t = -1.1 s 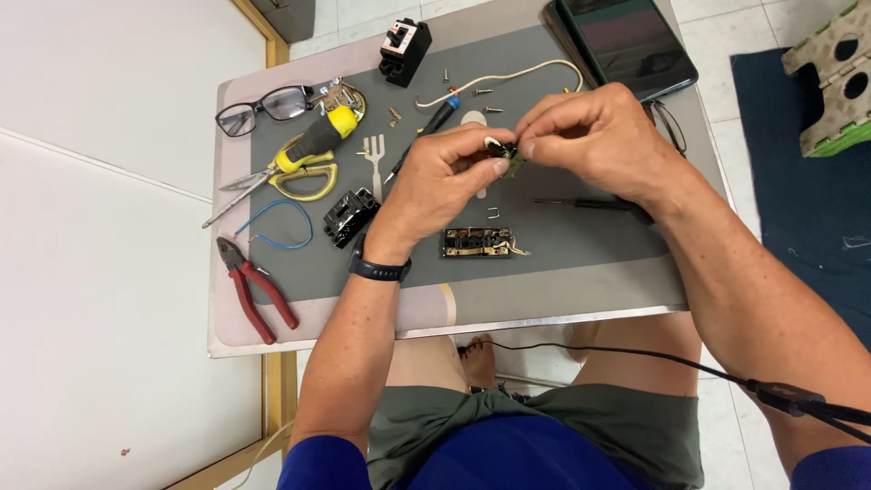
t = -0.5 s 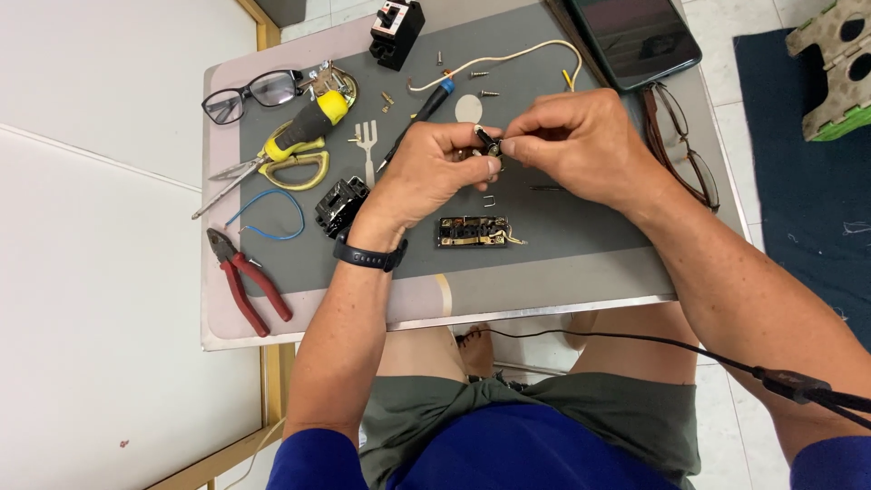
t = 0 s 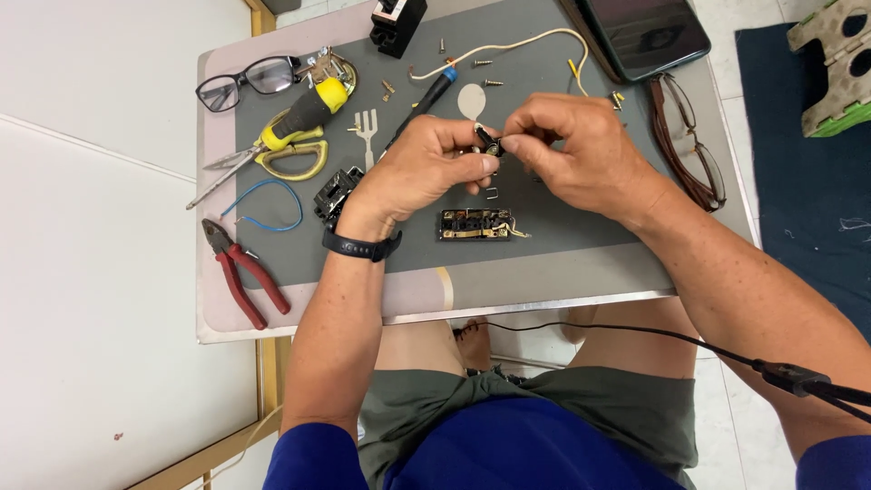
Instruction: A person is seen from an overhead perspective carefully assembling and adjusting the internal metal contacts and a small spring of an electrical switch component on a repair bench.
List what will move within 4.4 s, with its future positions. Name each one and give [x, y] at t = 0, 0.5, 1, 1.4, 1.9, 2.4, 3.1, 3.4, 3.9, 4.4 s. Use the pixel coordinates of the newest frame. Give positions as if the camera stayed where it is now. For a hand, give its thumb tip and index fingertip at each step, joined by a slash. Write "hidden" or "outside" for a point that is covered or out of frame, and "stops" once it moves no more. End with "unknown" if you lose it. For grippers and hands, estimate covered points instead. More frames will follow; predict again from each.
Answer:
small black switch toggle mechanism with spring: [490, 143] [492, 143] [487, 137] [492, 150] [491, 156] [495, 137] [490, 129] [491, 133] [489, 128] [493, 112]
left hand: [495, 162]/[506, 157] [500, 159]/[510, 146] [493, 149]/[503, 135] [495, 167]/[504, 166] [494, 179]/[494, 187] [496, 167]/[515, 136] [497, 153]/[507, 124] [497, 152]/[510, 128] [490, 145]/[504, 110] [491, 114]/[497, 99]
right hand: [509, 137]/[509, 147] [523, 138]/[518, 154] [516, 139]/[508, 146] [514, 139]/[514, 145] [506, 148]/[508, 155] [510, 122]/[513, 134] [524, 109]/[517, 105] [514, 129]/[494, 118] [512, 125]/[504, 119] [500, 134]/[506, 99]

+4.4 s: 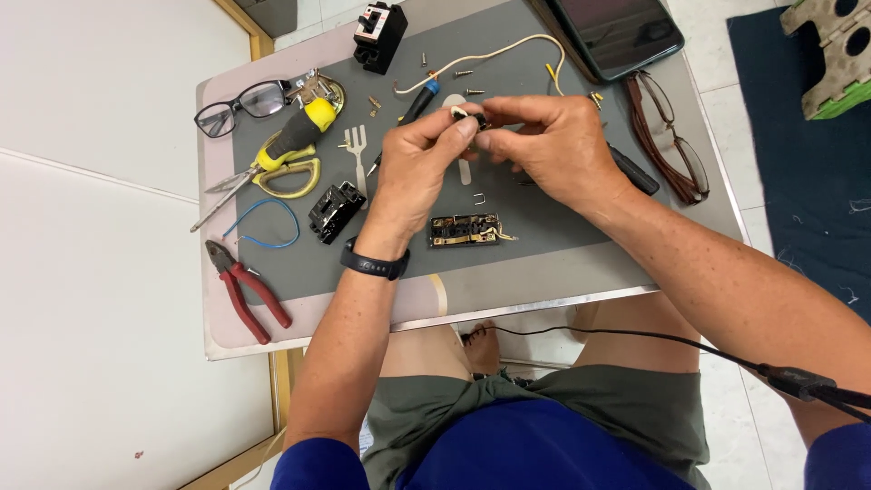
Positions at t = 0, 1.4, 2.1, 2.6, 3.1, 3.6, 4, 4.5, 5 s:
small black switch toggle mechanism with spring: [472, 121] [466, 110] [470, 118] [476, 124] [479, 112] [483, 110] [476, 107] [462, 104] [467, 103]
left hand: [470, 124]/[476, 108] [453, 113]/[461, 130] [460, 121]/[468, 138] [463, 126]/[478, 132] [466, 122]/[483, 131] [474, 121]/[487, 117] [469, 125]/[465, 110] [456, 116]/[462, 110] [457, 114]/[471, 118]
right hand: [480, 141]/[484, 107] [495, 112]/[492, 109] [490, 120]/[484, 113] [502, 115]/[496, 131] [512, 114]/[513, 131] [511, 130]/[518, 143] [490, 145]/[498, 140] [472, 135]/[489, 150] [477, 120]/[483, 126]

